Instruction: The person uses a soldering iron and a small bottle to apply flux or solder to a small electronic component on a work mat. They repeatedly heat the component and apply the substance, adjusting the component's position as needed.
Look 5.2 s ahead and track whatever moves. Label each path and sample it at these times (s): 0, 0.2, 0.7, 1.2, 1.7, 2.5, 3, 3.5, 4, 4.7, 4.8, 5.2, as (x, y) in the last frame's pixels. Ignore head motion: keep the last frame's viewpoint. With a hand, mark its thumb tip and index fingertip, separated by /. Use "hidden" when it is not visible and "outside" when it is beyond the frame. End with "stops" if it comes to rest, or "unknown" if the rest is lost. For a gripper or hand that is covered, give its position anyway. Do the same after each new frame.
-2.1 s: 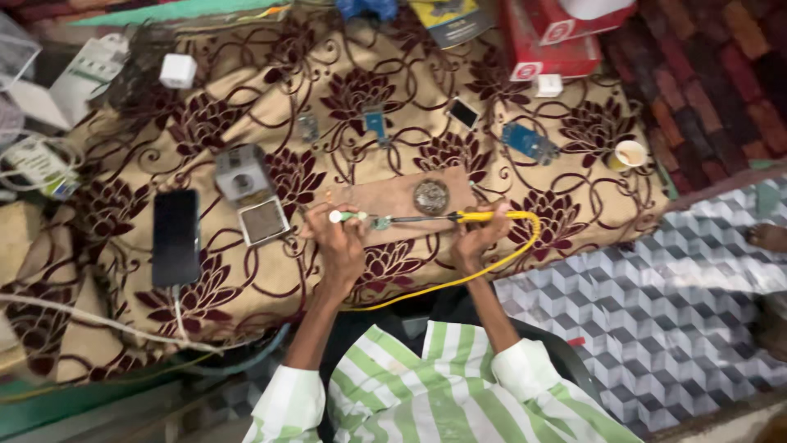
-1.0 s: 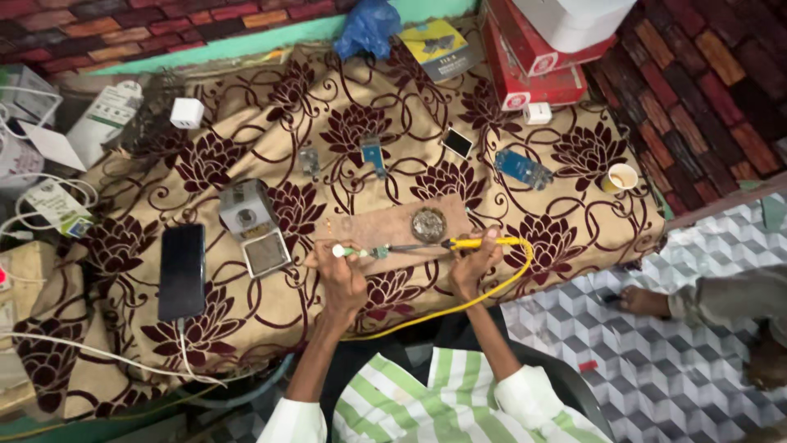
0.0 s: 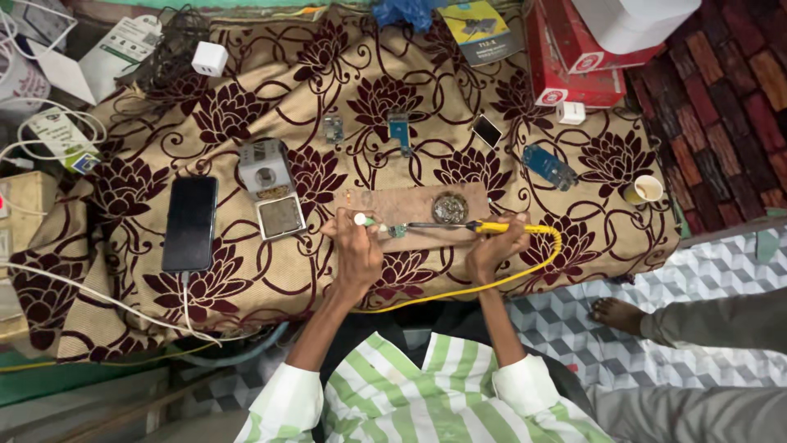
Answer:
yellow soldering iron: (482, 226) (482, 228) (479, 229) (478, 225) (474, 226) (475, 227) (514, 225) (496, 218) (497, 235) (481, 239) stops
green and white precision screwdriver: (370, 223) (369, 224) (368, 223) (368, 220) (368, 219) (361, 215) (365, 219) (366, 223) (363, 230) (377, 230) (376, 230) (387, 238)
left hand: (373, 222)/(375, 230) (367, 223)/(373, 227) (369, 222)/(373, 225) (368, 221)/(372, 224) (371, 219)/(373, 219) (361, 216)/(368, 214) (363, 220)/(372, 221) (364, 221)/(370, 222) (356, 227)/(371, 227) (382, 231)/(380, 230) (381, 234)/(379, 231) (389, 235)/(387, 238)
right hand: (523, 216)/(507, 224) (526, 214)/(505, 224) (518, 218)/(501, 225) (521, 215)/(499, 222) (515, 214)/(496, 222) (514, 222)/(499, 227) (560, 226)/(541, 230) (537, 214)/(518, 219) (544, 230)/(522, 234) (527, 231)/(505, 238) stops

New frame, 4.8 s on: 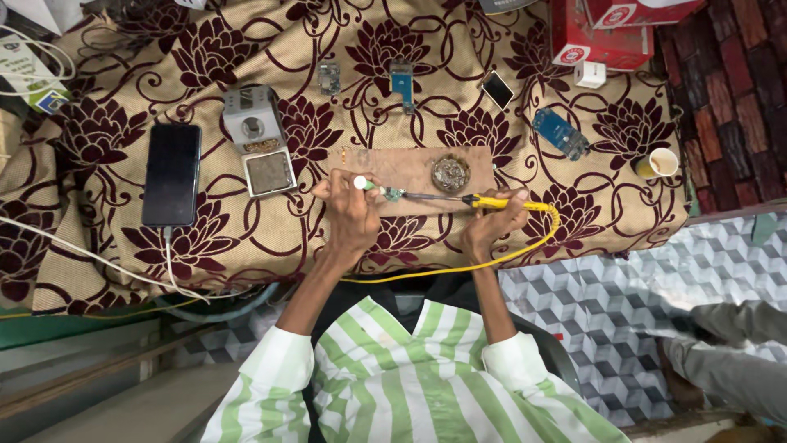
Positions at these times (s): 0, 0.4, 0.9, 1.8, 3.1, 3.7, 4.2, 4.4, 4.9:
yellow soldering iron: (478, 201) (476, 200) (471, 200) (468, 185) (483, 199) (480, 201) (463, 196) (453, 194) (516, 198)
right hand: (528, 195)/(503, 202) (524, 194)/(500, 200) (516, 188)/(494, 195) (511, 168)/(494, 179) (535, 194)/(509, 200) (530, 190)/(504, 197) (499, 182)/(485, 192) (480, 177)/(471, 189) (573, 201)/(544, 201)

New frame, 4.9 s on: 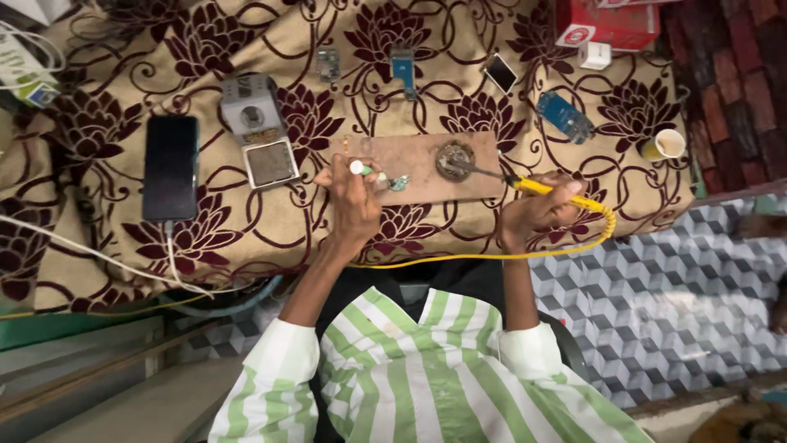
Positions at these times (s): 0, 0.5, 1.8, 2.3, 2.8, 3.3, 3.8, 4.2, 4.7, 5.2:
yellow soldering iron: (521, 183) (516, 168) (490, 186) (487, 185) (468, 182) (445, 172) (434, 174) (432, 174) (440, 172) (447, 177)
right hand: (579, 186)/(549, 186) (569, 167)/(538, 167) (541, 177)/(514, 179) (535, 179)/(507, 182) (508, 171)/(491, 178) (468, 150)/(467, 171) (436, 167)/(444, 165) (424, 168)/(431, 167) (438, 165)/(444, 163) (452, 165)/(457, 172)

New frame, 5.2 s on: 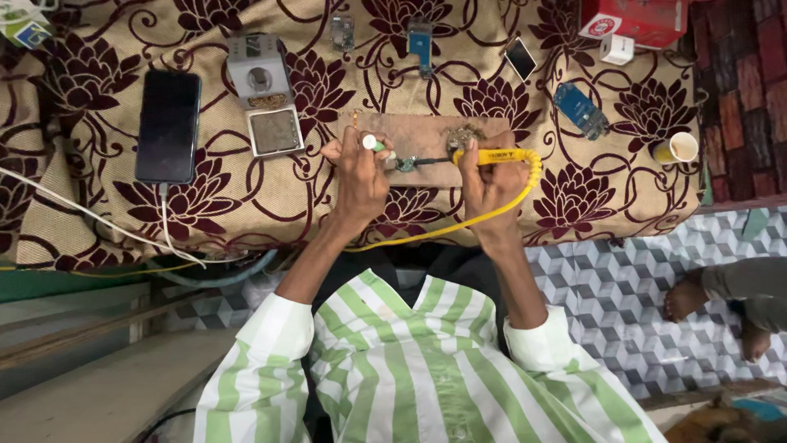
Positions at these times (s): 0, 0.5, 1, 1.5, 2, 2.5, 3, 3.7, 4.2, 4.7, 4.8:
yellow soldering iron: (465, 158) (465, 169) (473, 176) (503, 193) (531, 194) (535, 195) (513, 208) (527, 185) (511, 170) (502, 189) (494, 184)
green and white precision screwdriver: (379, 146) (381, 149) (379, 152) (365, 143) (390, 168) (352, 161) (369, 168) (360, 173) (384, 179) (359, 166) (368, 168)
left hand: (379, 150)/(385, 146) (380, 153)/(384, 148) (388, 153)/(385, 159) (368, 146)/(372, 148) (399, 164)/(396, 166) (357, 161)/(356, 160) (370, 160)/(377, 160) (364, 169)/(368, 163) (384, 175)/(387, 175) (357, 164)/(359, 160) (368, 170)/(371, 164)
right hand: (471, 145)/(475, 153) (470, 157)/(475, 176) (480, 172)/(480, 178) (528, 199)/(526, 206) (561, 204)/(553, 206) (564, 205)/(555, 207) (542, 217)/(535, 220) (550, 192)/(543, 195) (534, 170)/(526, 179) (550, 191)/(525, 193) (543, 187)/(517, 187)

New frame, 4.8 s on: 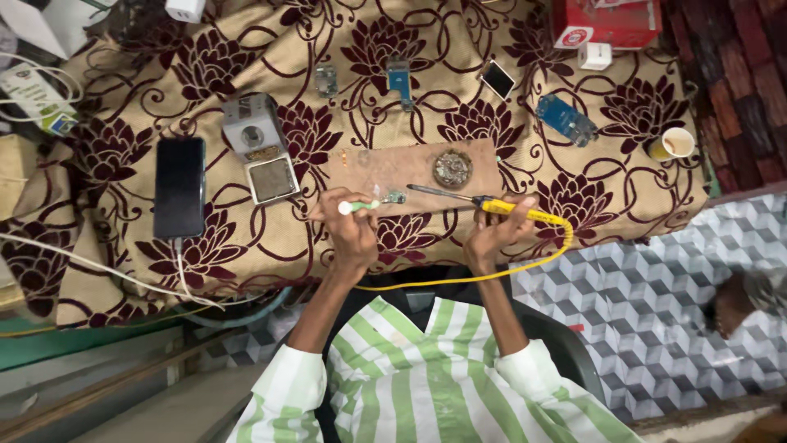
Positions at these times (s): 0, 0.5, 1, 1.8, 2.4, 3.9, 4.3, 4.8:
left hand: (358, 209)/(364, 200) (353, 212)/(361, 205) (356, 208)/(361, 204) (376, 210)/(379, 205) (360, 197)/(365, 195) (358, 197)/(363, 190) (345, 201)/(352, 196) (357, 205)/(365, 200)

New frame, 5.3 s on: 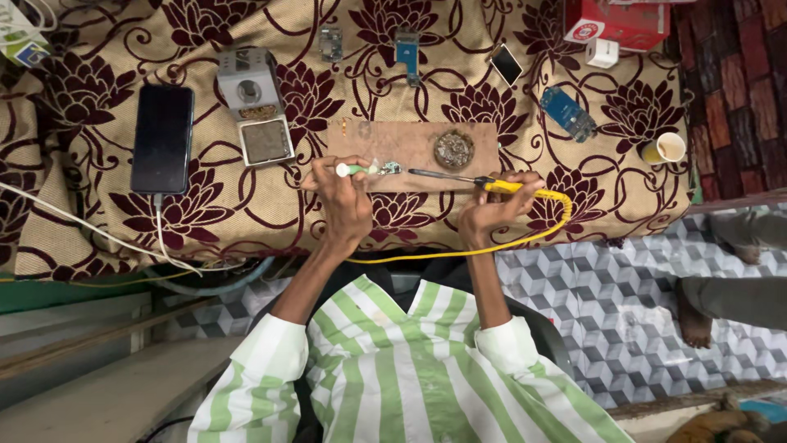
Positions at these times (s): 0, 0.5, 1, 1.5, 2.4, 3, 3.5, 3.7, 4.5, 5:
yellow soldering iron: (493, 185) (486, 175) (482, 175) (471, 160) (501, 178) (516, 164) (531, 181) (507, 182) (507, 189) (505, 193)
green and white precision screwdriver: (357, 169) (363, 176) (367, 179) (370, 178) (366, 176) (362, 176) (350, 178) (357, 181) (342, 170) (352, 163)
left hand: (360, 173)/(364, 170) (365, 175)/(366, 171) (365, 180)/(370, 174) (368, 178)/(373, 179) (371, 171)/(371, 170) (369, 172)/(368, 173) (349, 179)/(359, 172) (354, 185)/(365, 182) (339, 168)/(346, 170) (356, 161)/(359, 159)
right hand: (543, 191)/(519, 184) (531, 168)/(509, 172) (528, 167)/(506, 176) (510, 139)/(493, 154) (552, 173)/(537, 178) (563, 163)/(535, 165) (583, 183)/(559, 183) (553, 177)/(533, 180) (556, 186)/(531, 188) (558, 186)/(532, 191)

